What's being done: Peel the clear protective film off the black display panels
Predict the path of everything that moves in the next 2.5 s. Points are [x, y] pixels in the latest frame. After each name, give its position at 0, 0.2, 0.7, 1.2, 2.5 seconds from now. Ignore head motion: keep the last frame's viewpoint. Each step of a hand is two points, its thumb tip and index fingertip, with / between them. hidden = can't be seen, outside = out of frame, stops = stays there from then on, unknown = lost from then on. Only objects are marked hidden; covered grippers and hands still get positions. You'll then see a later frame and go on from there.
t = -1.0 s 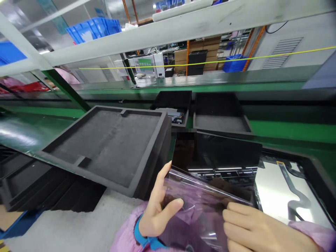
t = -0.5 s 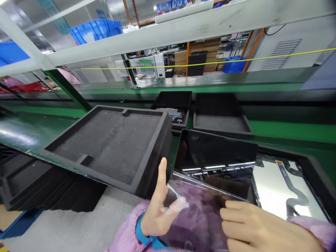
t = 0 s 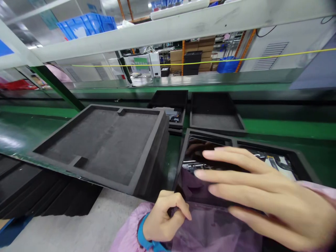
clear protective film: [218, 225] [220, 230] [219, 235] [220, 239] [222, 240]
left hand: [189, 205]/[189, 224] [187, 207]/[183, 229] [188, 215]/[182, 237] [188, 220]/[181, 244] [188, 227]/outside

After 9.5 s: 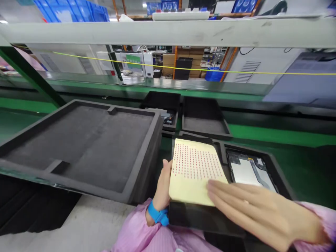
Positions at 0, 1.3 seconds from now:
yellow sheet of red stickers: [195, 172] [212, 207]
right hand: [242, 212]/[212, 201] [197, 173]/[194, 178]

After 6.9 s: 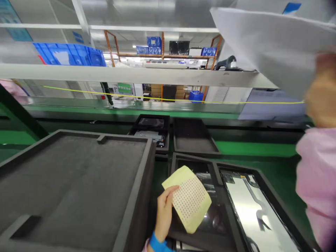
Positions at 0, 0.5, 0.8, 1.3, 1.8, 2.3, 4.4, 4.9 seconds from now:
yellow sheet of red stickers: [187, 198] [188, 174] [185, 184] [186, 185] [186, 186] [187, 187] [189, 207] [191, 204]
white paper record form: hidden [222, 219] [223, 224] [213, 228] [215, 230] [219, 231] [276, 74] hidden
blue ballpoint pen: hidden [247, 196] [264, 177] [222, 187] [234, 205] [234, 187] outside [265, 74]
left hand: [175, 189]/[177, 185] [176, 181]/[183, 184] [190, 200]/[187, 190] [181, 194]/[184, 192] [185, 197]/[188, 194] [185, 198]/[188, 195] [175, 194]/[173, 184] [176, 193]/[175, 186]

